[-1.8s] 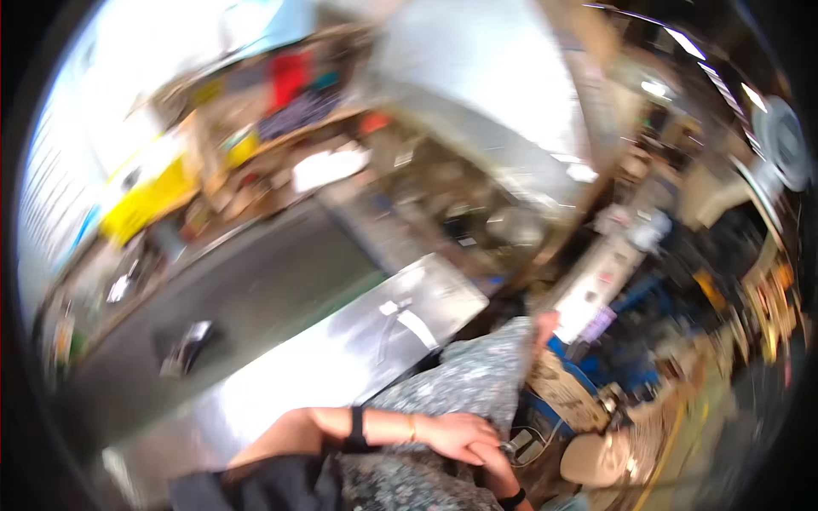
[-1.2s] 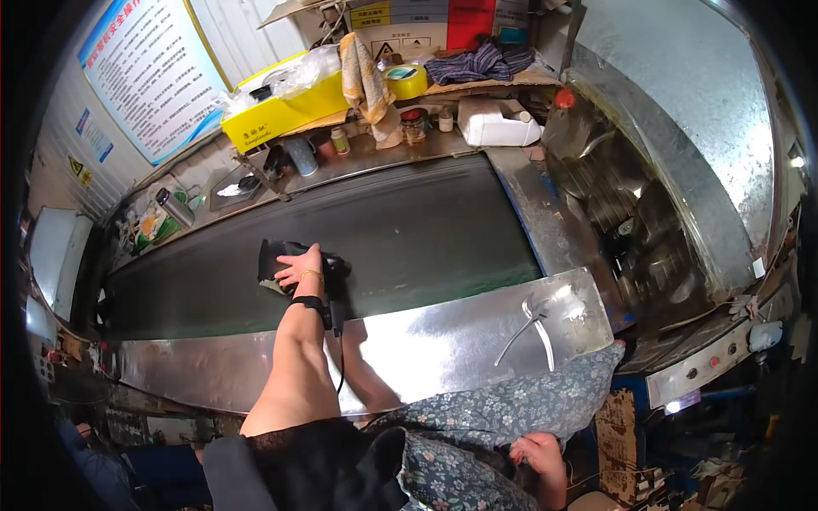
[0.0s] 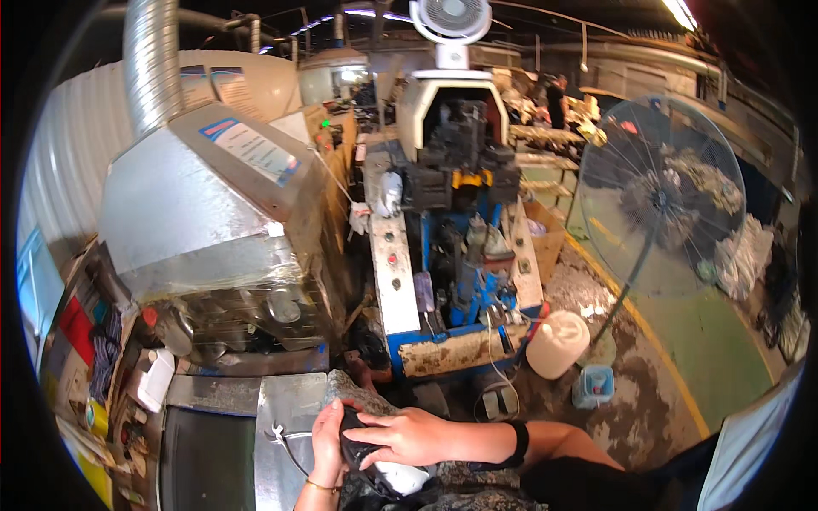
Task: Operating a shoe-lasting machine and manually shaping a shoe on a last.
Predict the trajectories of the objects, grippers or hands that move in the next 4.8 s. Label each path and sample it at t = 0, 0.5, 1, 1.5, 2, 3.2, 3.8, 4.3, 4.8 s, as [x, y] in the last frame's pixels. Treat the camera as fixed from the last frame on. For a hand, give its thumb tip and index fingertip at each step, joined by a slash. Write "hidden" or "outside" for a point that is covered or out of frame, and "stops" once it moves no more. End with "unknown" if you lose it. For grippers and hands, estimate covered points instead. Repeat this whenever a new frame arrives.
black leather shoe on a last with white insole: [377, 457] [354, 445] [346, 440] [351, 440] [326, 447] [340, 462] [333, 446] [349, 473] [333, 492]
left hand: [332, 404]/[349, 403] [340, 433]/[319, 405] [348, 424]/[332, 402] [346, 421]/[332, 397] [317, 434]/[316, 443] [346, 436]/[321, 420] [339, 427]/[324, 432] [351, 451]/[322, 431] [308, 434]/[322, 416]
right hand: [371, 468]/[350, 435] [394, 449]/[407, 452] [371, 428]/[374, 415] [375, 433]/[373, 420] [345, 441]/[350, 412] [366, 445]/[365, 420] [345, 424]/[344, 395] [356, 434]/[348, 407] [367, 460]/[347, 430]

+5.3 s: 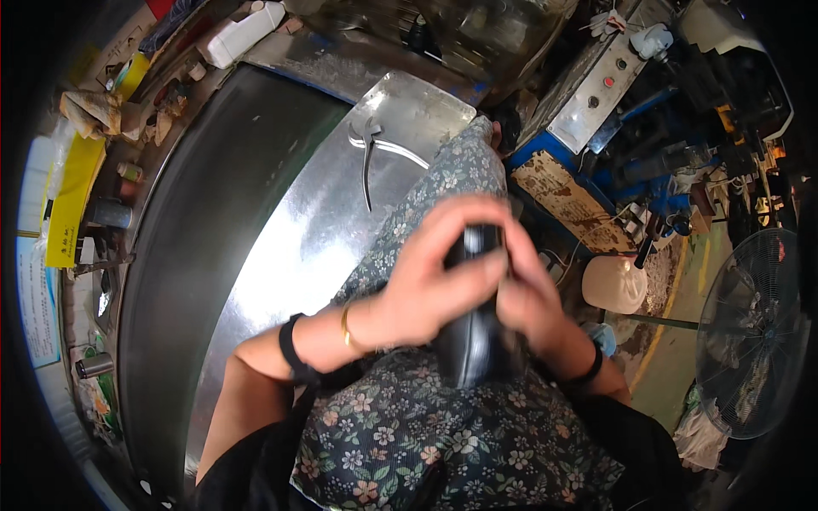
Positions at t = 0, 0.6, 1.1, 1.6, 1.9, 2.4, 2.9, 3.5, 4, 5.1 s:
black leather shoe on a last with white insole: [476, 313] [459, 215] [477, 247] [474, 252] [480, 249] [481, 231] [482, 235] [486, 230] [402, 203] [348, 269]
metal lasting pliers: [376, 152] [376, 152] [376, 152] [376, 152] [376, 152] [376, 152] [376, 152] [376, 152] hidden [365, 208]
left hand: [495, 269]/[498, 221] [447, 176]/[427, 150] [468, 261]/[441, 194] [484, 147]/[508, 155] [506, 202]/[503, 174] [497, 194]/[504, 161] [494, 239]/[493, 154] [496, 251]/[456, 154] [405, 265]/[361, 195] [352, 317]/[318, 275]
right hand: [502, 284]/[482, 206] [476, 183]/[500, 147] [458, 223]/[501, 175] [466, 224]/[511, 173] [551, 183]/[516, 156] [505, 186]/[484, 161] [509, 218]/[508, 167] [482, 196]/[505, 164] [454, 118]/[433, 99] [383, 219]/[402, 235]

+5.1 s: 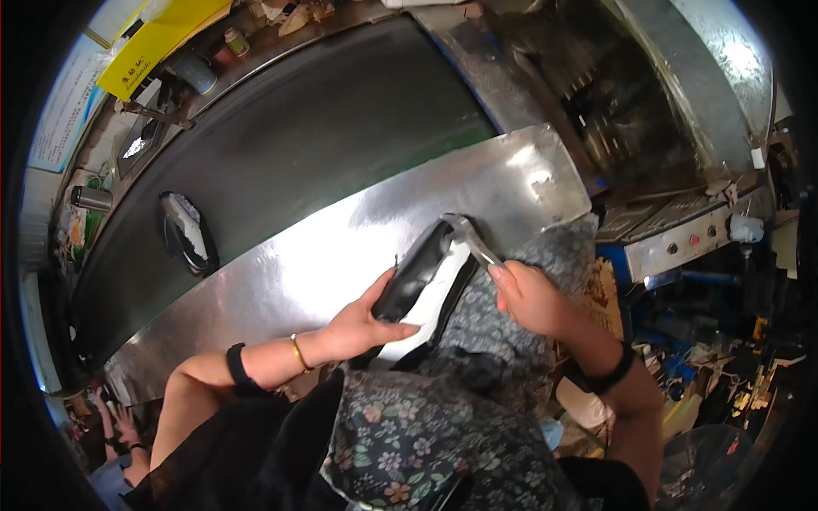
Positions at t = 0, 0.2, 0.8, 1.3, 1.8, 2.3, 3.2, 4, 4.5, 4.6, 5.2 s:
black leather shoe on a last with white insole: [428, 287] [429, 287] [427, 287] [423, 287] [420, 285] [490, 218] hidden [607, 157] stops
black leather shoe on a last with white insole: [188, 233] [188, 233] [188, 233] [188, 233] [188, 233] [188, 233] [207, 207] [612, 409] [573, 436] [590, 420] [609, 370]
metal lasting pliers: [476, 245] [525, 243] [479, 260] [465, 277] [463, 254] [480, 233] [506, 199] stops
left hand: [411, 335]/[392, 272] [413, 332]/[394, 272] [414, 330]/[392, 269] [418, 336]/[398, 272] [407, 336]/[396, 269] [422, 245]/[472, 185] [227, 215]/[219, 228] [570, 387]/[622, 305] [554, 463]/[608, 389] [569, 453]/[630, 373] [585, 320]/[598, 272]
right hand: [496, 274]/[500, 294] [515, 253]/[517, 268] [491, 286]/[507, 295] [480, 301]/[498, 304] [487, 278]/[498, 289] [610, 198]/[554, 176] [614, 198]/[609, 195] [569, 358]/[608, 331] [541, 468]/[566, 465] [535, 461]/[585, 439] [592, 333]/[564, 321]

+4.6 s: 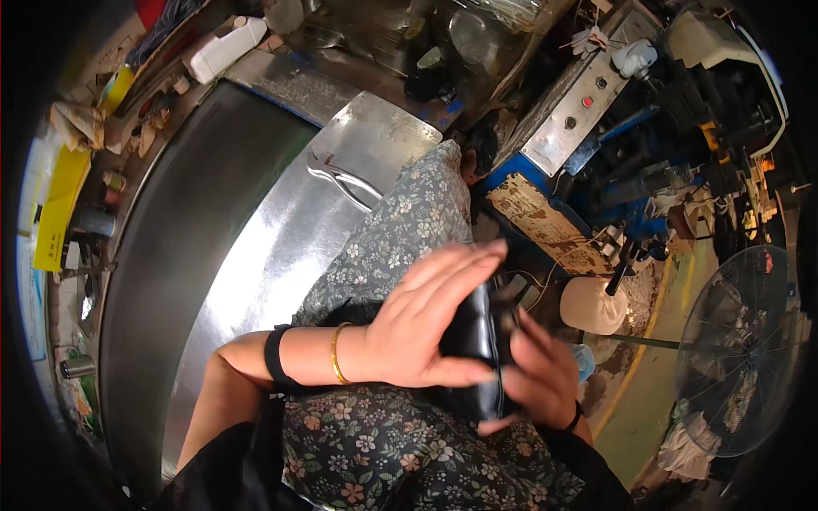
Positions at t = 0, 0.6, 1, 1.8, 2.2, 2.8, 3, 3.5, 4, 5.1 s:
black leather shoe on a last with white insole: [478, 347] [434, 277] [433, 262] [404, 262] [402, 265] [424, 282] [422, 276] [430, 273] [523, 339] hidden
left hand: [486, 397]/[493, 267] [444, 240]/[432, 187] [438, 228]/[428, 180] [386, 198]/[377, 207] [369, 260]/[372, 234] [451, 227]/[457, 200] [443, 223]/[451, 193] [435, 282]/[441, 179] [448, 405]/[492, 375] [347, 216]/[346, 189]
right hand: [477, 417]/[506, 371] [495, 250]/[462, 255] [455, 253]/[471, 229] [414, 271]/[437, 228] [415, 286]/[449, 243] [467, 218]/[451, 199] [460, 213]/[450, 198] [441, 256]/[439, 203] [558, 316]/[533, 298] [376, 167]/[373, 156]

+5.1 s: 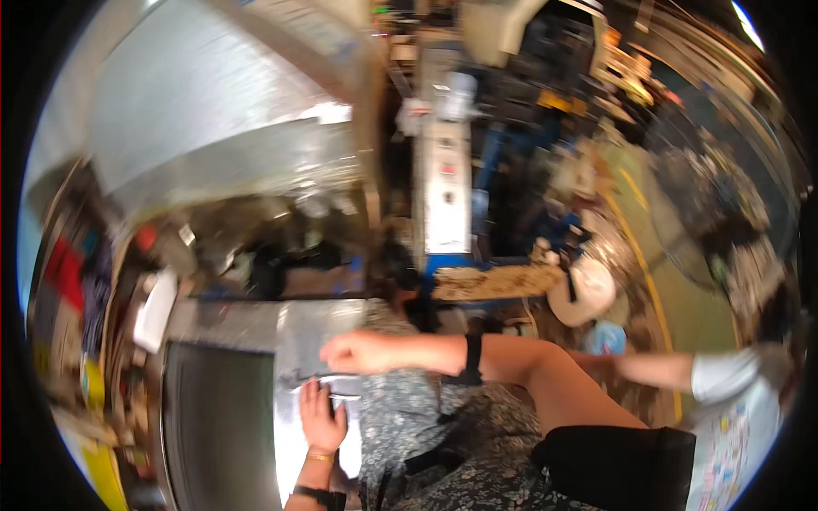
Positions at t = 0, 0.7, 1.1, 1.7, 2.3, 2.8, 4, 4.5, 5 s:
left hand: [342, 407]/[326, 388] [358, 391]/[349, 377] [359, 352]/[345, 334] [355, 350]/[343, 331] unknown
right hand: [335, 366]/[327, 357] [432, 438]/[431, 434] [437, 407]/[433, 403] [556, 290]/[565, 295] [558, 285]/[564, 290] [560, 286]/[566, 289] [561, 286]/[568, 286] [561, 285]/[569, 286] [448, 306]/[448, 303]

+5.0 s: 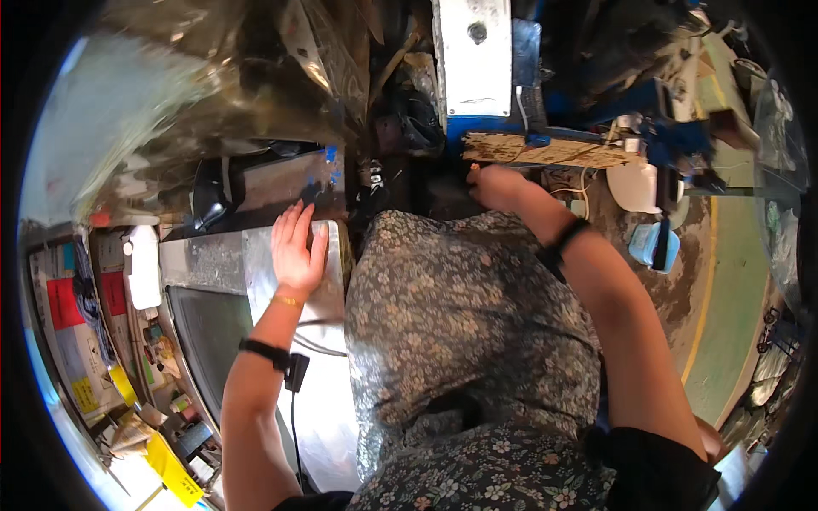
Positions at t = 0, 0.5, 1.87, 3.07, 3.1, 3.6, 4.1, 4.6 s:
black sandal with flower decoration: hidden [446, 153] [429, 178] [410, 216] [410, 215] [366, 217] [366, 217] hidden
left hand: [322, 230]/[309, 206] [316, 259]/[304, 239] [318, 227]/[310, 215] [325, 228]/[314, 213] [325, 228]/[315, 213] unknown
right hand: [475, 192]/[476, 184] [427, 210]/[430, 206] [449, 204]/[434, 196] [460, 217]/[449, 222] [462, 215]/[451, 220] [448, 251]/[452, 254] [419, 242]/[423, 238] [428, 361]/[423, 313]

